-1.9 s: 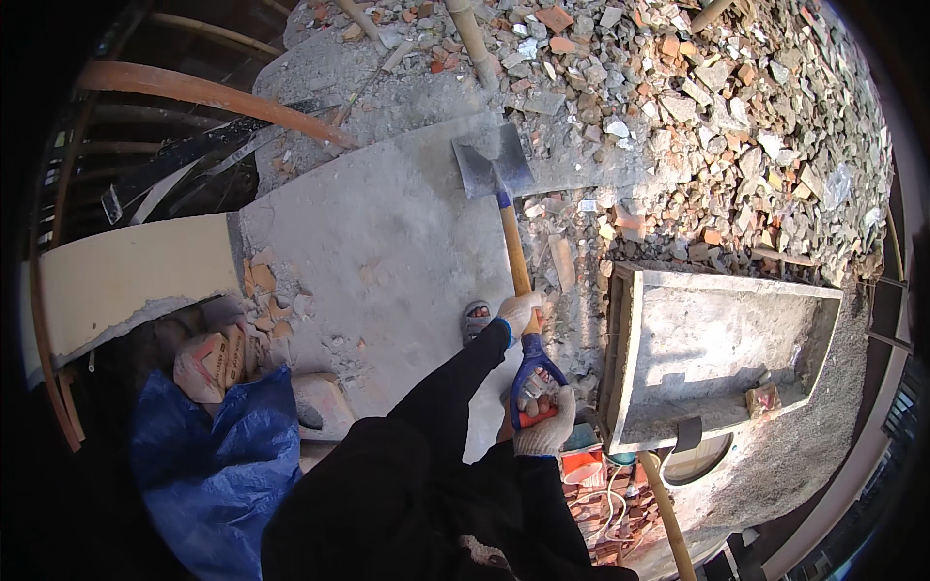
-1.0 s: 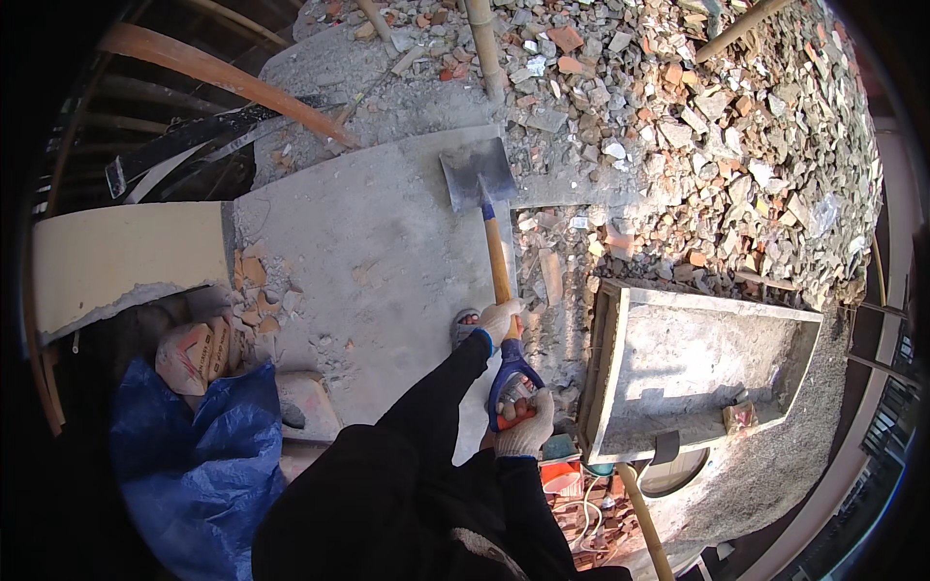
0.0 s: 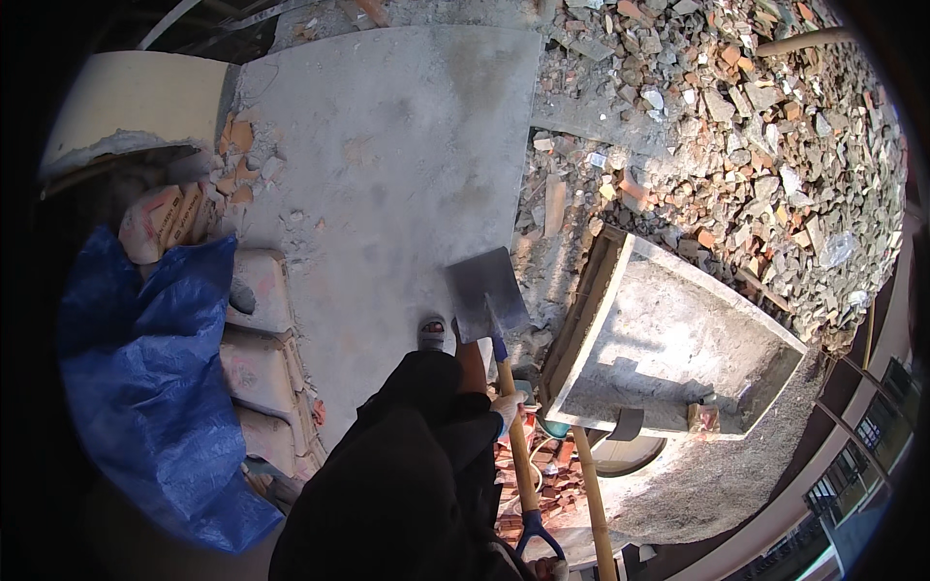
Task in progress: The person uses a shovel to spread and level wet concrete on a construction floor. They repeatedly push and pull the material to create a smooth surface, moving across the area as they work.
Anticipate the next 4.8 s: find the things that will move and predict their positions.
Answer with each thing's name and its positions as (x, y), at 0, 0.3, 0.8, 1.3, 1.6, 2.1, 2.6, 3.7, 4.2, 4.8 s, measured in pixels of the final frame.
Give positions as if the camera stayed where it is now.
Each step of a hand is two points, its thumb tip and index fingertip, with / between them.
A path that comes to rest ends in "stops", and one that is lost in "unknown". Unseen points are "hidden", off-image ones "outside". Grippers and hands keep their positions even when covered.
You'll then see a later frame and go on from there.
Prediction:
shovel with wooden shaft and blue D-grip: (509, 395) (488, 305) (481, 306) (455, 200) (413, 94) (475, 333) (464, 123) (472, 365) (477, 339) (430, 259)
left hand: (529, 385)/(523, 382) (498, 297)/(495, 305) (490, 295)/(486, 303) (474, 198)/(466, 206) (437, 70)/(431, 80) (488, 323)/(485, 329) (468, 139)/(469, 151) (486, 332)/(483, 341) (486, 298)/(482, 309) (433, 210)/(430, 215)
right hand: (567, 541)/(558, 545) (547, 483)/(536, 489) (519, 494)/(506, 502) (489, 382)/(481, 391) (419, 207)/(403, 215) (500, 485)/(482, 496) (464, 243)/(452, 253) (537, 537)/(525, 542) (539, 527)/(524, 536) (485, 366)/(474, 374)

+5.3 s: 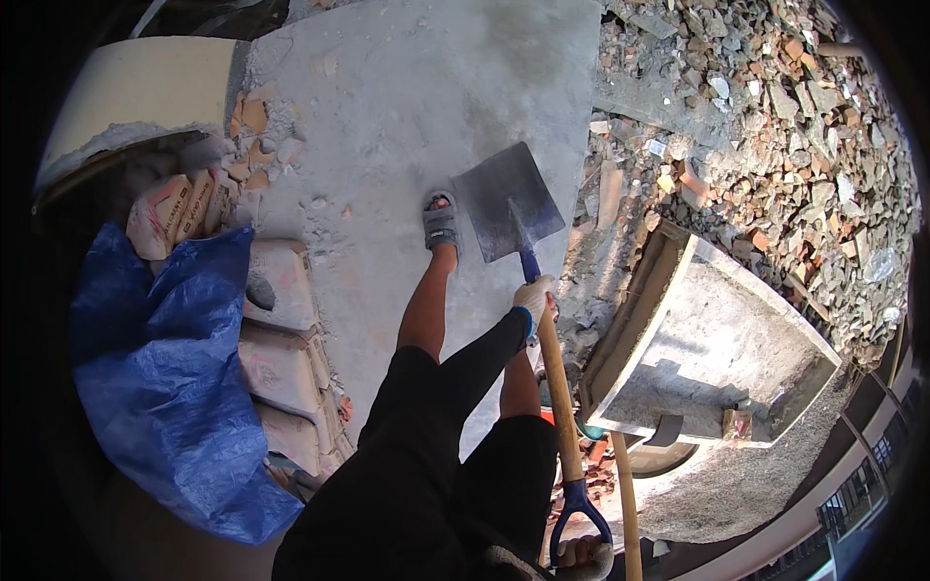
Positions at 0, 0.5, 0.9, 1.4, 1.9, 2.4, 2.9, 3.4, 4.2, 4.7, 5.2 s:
shovel with wooden shaft and blue D-grip: (548, 334) (442, 104) (490, 197) (485, 116) (504, 240) (424, 178) (400, 159) (500, 286) (486, 258) (453, 334) (382, 324)
left hand: (549, 272)/(545, 284) (442, 96)/(461, 122) (504, 158)/(507, 175) (498, 112)/(502, 128) (510, 169)/(506, 187) (435, 151)/(447, 171) (421, 107)/(429, 123) (504, 234)/(510, 249) (455, 194)/(473, 203) (436, 288)/(452, 299) (373, 269)/(386, 283)
right hand: (604, 533)/(591, 554) (492, 231)/(478, 246) (577, 476)/(551, 494) (526, 282)/(507, 295) (595, 542)/(585, 538) (499, 347)/(487, 359) (507, 411)/(490, 435) (613, 505)/(602, 526) (697, 458)/(680, 483) (634, 489)/(619, 504) (470, 506)/(478, 513)

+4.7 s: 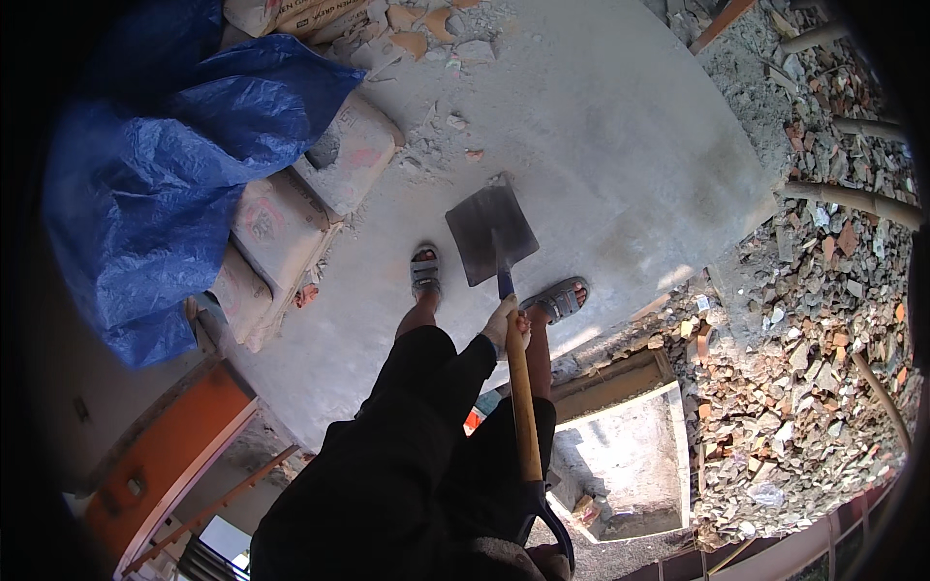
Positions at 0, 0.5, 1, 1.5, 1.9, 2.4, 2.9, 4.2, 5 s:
shovel with wooden shaft and blue D-grip: (516, 353) (459, 298) (483, 258) (441, 317) (417, 227) (428, 147) (421, 323) (456, 159) (337, 99)
left hand: (512, 293)/(518, 312) (473, 234)/(475, 254) (512, 196)/(504, 214) (466, 276)/(461, 290) (463, 185)/(454, 198) (517, 115)/(510, 126) (455, 314)/(444, 313) (420, 179)/(430, 202) (350, 138)/(373, 171)
right hand: (581, 536)/(567, 542) (457, 498)/(461, 506) (474, 502)/(458, 506) (435, 522)/(422, 524) (378, 430)/(363, 429) (259, 356)/(264, 352) (341, 491)/(324, 494) (434, 351)/(410, 357) (222, 266)/(244, 272)

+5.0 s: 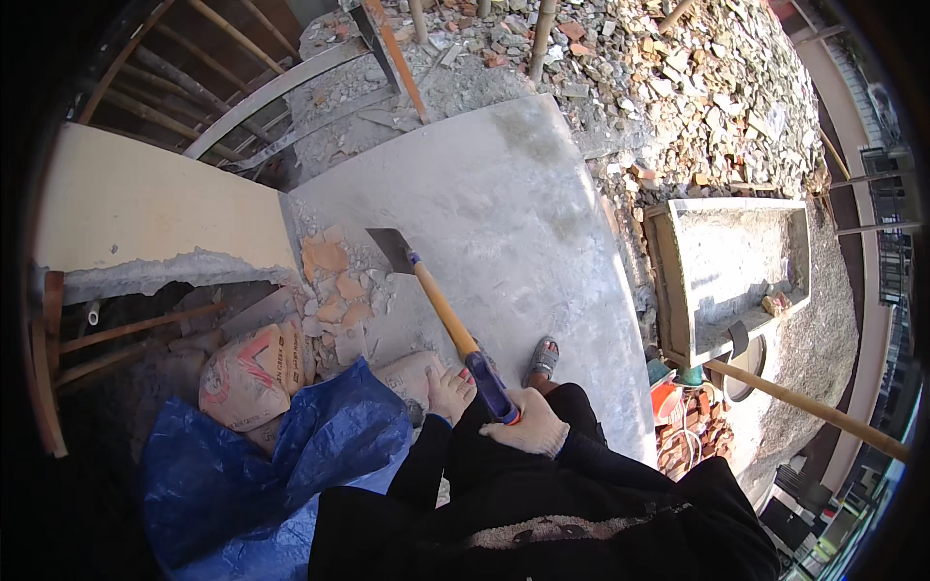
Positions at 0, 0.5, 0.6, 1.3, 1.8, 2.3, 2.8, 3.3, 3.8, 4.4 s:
shovel with wooden shaft and blue D-grip: (446, 314) (523, 358) (557, 340) (652, 318) (679, 417) (659, 496) (642, 545) (644, 578) outside outside
left hand: (427, 368)/(454, 367) (485, 294)/(488, 313) (513, 279)/(510, 297) (634, 281)/(627, 283) (664, 378)/(662, 377) (651, 471)/(650, 470) (631, 512)/(630, 511) (640, 548)/(637, 547) outside outside
right hand: (496, 423)/(505, 414) (622, 449)/(625, 428) (643, 436)/(645, 417) (684, 415)/(675, 413) (685, 488)/(677, 486) (662, 548)/(658, 546) outside outside outside outside

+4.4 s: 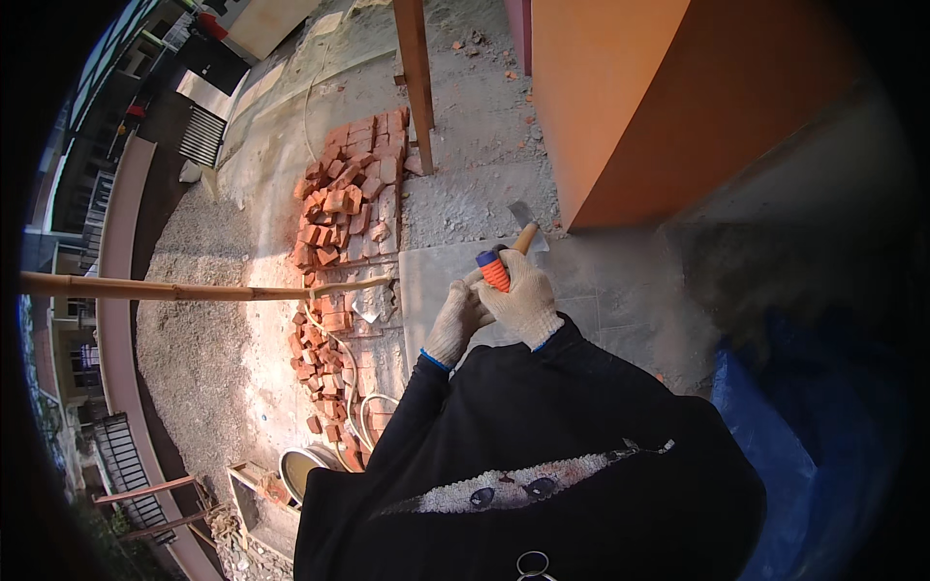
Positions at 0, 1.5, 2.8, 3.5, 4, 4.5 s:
shovel with wooden shaft and blue D-grip: (516, 250) (489, 127) (431, 164) (615, 254) (724, 364) (770, 354)
left hand: (458, 280)/(489, 272) (399, 286)/(405, 297) (390, 258)/(395, 270) (483, 207)/(478, 216) (627, 248)/(615, 248) (687, 232)/(671, 229)
right hand: (482, 286)/(500, 269) (507, 87)/(516, 92) (454, 206)/(462, 192) (647, 275)/(654, 290) (735, 347)/(725, 344) (786, 358)/(777, 357)

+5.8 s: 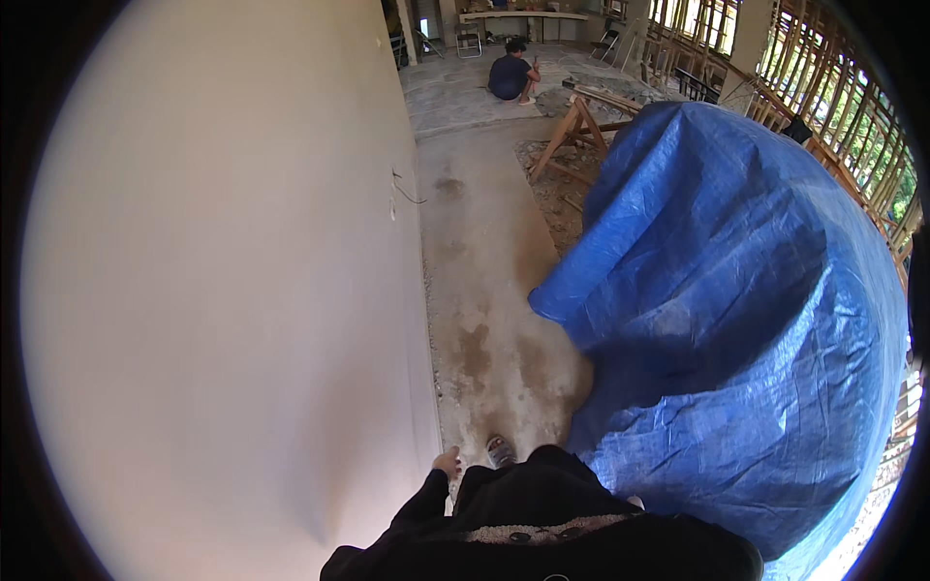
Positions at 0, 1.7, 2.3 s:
left hand: (456, 445)/(457, 454) (452, 177)/(452, 188) (439, 159)/(438, 170)
right hand: (622, 476)/(618, 482) (554, 249)/(550, 251) (543, 182)/(542, 189)

